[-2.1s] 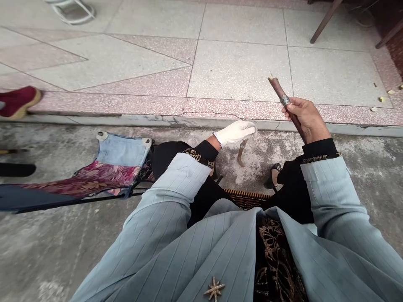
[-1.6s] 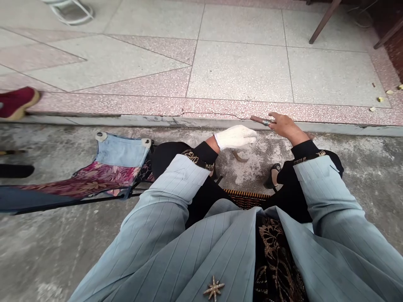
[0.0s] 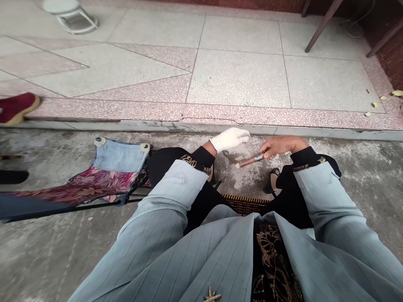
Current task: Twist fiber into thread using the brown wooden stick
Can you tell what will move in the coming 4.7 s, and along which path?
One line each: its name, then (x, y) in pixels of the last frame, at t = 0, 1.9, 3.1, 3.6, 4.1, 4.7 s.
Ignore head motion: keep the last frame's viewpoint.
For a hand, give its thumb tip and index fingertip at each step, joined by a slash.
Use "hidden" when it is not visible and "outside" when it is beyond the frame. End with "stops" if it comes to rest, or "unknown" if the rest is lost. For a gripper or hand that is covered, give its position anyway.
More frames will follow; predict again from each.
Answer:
brown wooden stick with thread band: (267, 155) (267, 164) (266, 158) (277, 135) (267, 160) (275, 134)
curved brown fiber strip: (231, 158) (234, 172) (236, 161) (246, 162) (241, 160) (234, 152)
left hand: (250, 140)/(249, 144) (256, 160)/(254, 163) (251, 146)/(249, 148) (257, 153)/(253, 157) (254, 147)/(253, 149) (256, 149)/(254, 153)
right hand: (265, 158)/(262, 160) (267, 167)/(264, 169) (267, 160)/(259, 158) (270, 133)/(268, 132) (268, 162)/(261, 161) (270, 133)/(268, 133)

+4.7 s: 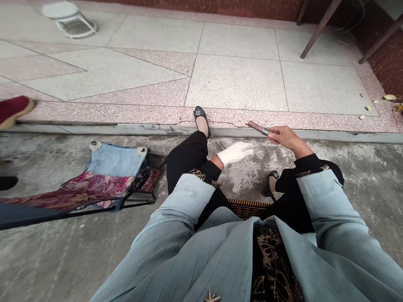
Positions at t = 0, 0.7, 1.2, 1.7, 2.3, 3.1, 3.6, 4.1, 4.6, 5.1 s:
brown wooden stick with thread band: (273, 137) (270, 136) (277, 152) (270, 148) (273, 144) (270, 134) (277, 148) (268, 142) (277, 147) (269, 147)
curved brown fiber strip: (233, 155) (224, 144) stops
right hand: (268, 136)/(266, 136) (265, 135)/(263, 136) (266, 154)/(267, 157) (270, 150)/(261, 148) (263, 143)/(263, 145) (266, 133)/(266, 134) (266, 150)/(270, 153) (266, 145)/(261, 145) (266, 147)/(268, 150) (267, 150)/(261, 149)

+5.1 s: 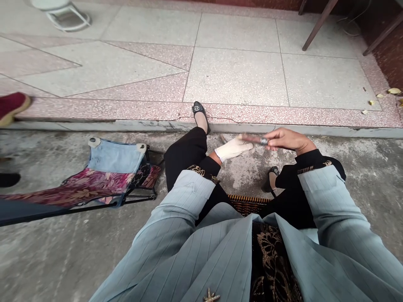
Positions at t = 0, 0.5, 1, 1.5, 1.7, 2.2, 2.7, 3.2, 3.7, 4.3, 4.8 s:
brown wooden stick with thread band: (269, 143) (274, 128) (278, 152) (280, 122) (279, 125) (282, 150) (278, 127) (283, 137) (269, 154) (281, 140) (273, 135)
curved brown fiber strip: (224, 139) hidden hidden hidden (234, 168) (244, 167) stops
left hand: (256, 146)/(254, 151) (257, 149)/(254, 154) (254, 153)/(252, 157) (258, 148)/(255, 155) (260, 153)/(256, 158) (253, 149)/(251, 152) (262, 152)/(260, 159) (262, 154)/(254, 165) (254, 139)/(250, 152) (258, 148)/(254, 158) (258, 144)/(257, 157)
right hand: (267, 146)/(261, 145) (268, 127)/(269, 130) (266, 158)/(272, 160) (276, 118)/(274, 123) (272, 122)/(274, 126) (270, 154)/(274, 156) (274, 126)/(277, 131) (270, 135)/(272, 137) (268, 159)/(267, 161) (269, 140)/(271, 141) (271, 137)/(269, 140)

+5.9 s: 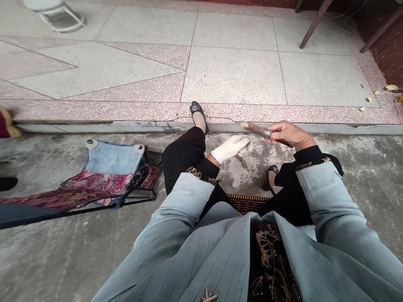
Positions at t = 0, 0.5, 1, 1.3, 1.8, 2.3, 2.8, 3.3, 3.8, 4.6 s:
brown wooden stick with thread band: (271, 135) (272, 130) (271, 158) (278, 117) (278, 134) (271, 131) (277, 135) (269, 131) (277, 134) (274, 123)
curved brown fiber strip: (241, 160) (238, 166) (240, 162) (246, 152) (240, 172) (239, 171) (239, 169) (237, 168) (239, 160) hidden
left hand: (251, 139)/(250, 151) (258, 154)/(252, 159) (256, 148)/(250, 154) (254, 141)/(253, 152) (259, 154)/(254, 158) (255, 144)/(252, 155) (254, 147)/(250, 152) (255, 142)/(254, 153) (252, 145)/(250, 151) (255, 145)/(251, 154)
right hand: (269, 138)/(263, 138) (263, 129)/(265, 131) (266, 166)/(266, 167) (277, 118)/(273, 120) (269, 131)/(270, 132) (268, 133)/(265, 134) (268, 132)/(268, 133) (266, 133)/(262, 134) (268, 133)/(268, 134) (269, 119)/(271, 124)

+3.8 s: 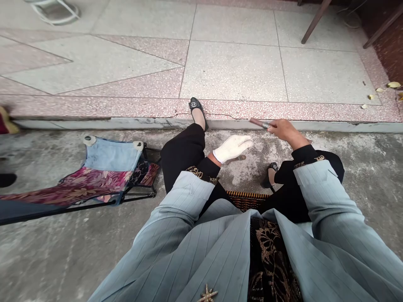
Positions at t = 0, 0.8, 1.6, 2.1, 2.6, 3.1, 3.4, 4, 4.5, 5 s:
brown wooden stick with thread band: (277, 132) (274, 120) (266, 152) (276, 135) (266, 147) (274, 126) (278, 148) (269, 126) (279, 146) (277, 119)
curved brown fiber strip: (239, 158) hidden (239, 155) (238, 167) (236, 166) (239, 164) (244, 161) (246, 154) (249, 157) (254, 149)
left hand: (252, 142)/(250, 148) (255, 142)/(251, 151) (251, 141)/(249, 147) (255, 149)/(251, 153) (254, 142)/(251, 149) (254, 149)/(253, 155) (250, 144)/(249, 150) (252, 140)/(249, 147) (256, 153)/(252, 156) (256, 145)/(254, 153)
right hand: (268, 130)/(268, 131) (269, 116)/(271, 121) (268, 157)/(262, 158) (264, 135)/(267, 137) (264, 152)/(261, 153) (266, 124)/(268, 128) (266, 156)/(268, 156) (265, 127)/(269, 132) (263, 155)/(268, 155) (272, 115)/(273, 120)

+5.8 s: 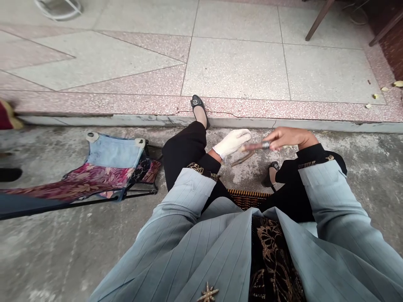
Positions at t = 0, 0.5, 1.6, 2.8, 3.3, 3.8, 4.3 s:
brown wooden stick with thread band: (270, 144) (282, 133) (281, 133) (272, 134) (280, 129) (271, 143) (283, 129)
curved brown fiber strip: (243, 159) (243, 157) (244, 160) (244, 156) (237, 165) (235, 158) (253, 155)
left hand: (251, 136)/(250, 142) (257, 148)/(256, 152) (258, 144)/(252, 151) (255, 138)/(254, 147) (259, 150)/(254, 156) (254, 136)/(248, 143) (259, 146)/(253, 154)
right hand: (269, 151)/(264, 151) (267, 132)/(269, 132) (268, 134)/(269, 135) (270, 139)/(264, 139) (268, 128)/(269, 128) (270, 150)/(261, 149) (270, 126)/(271, 126)

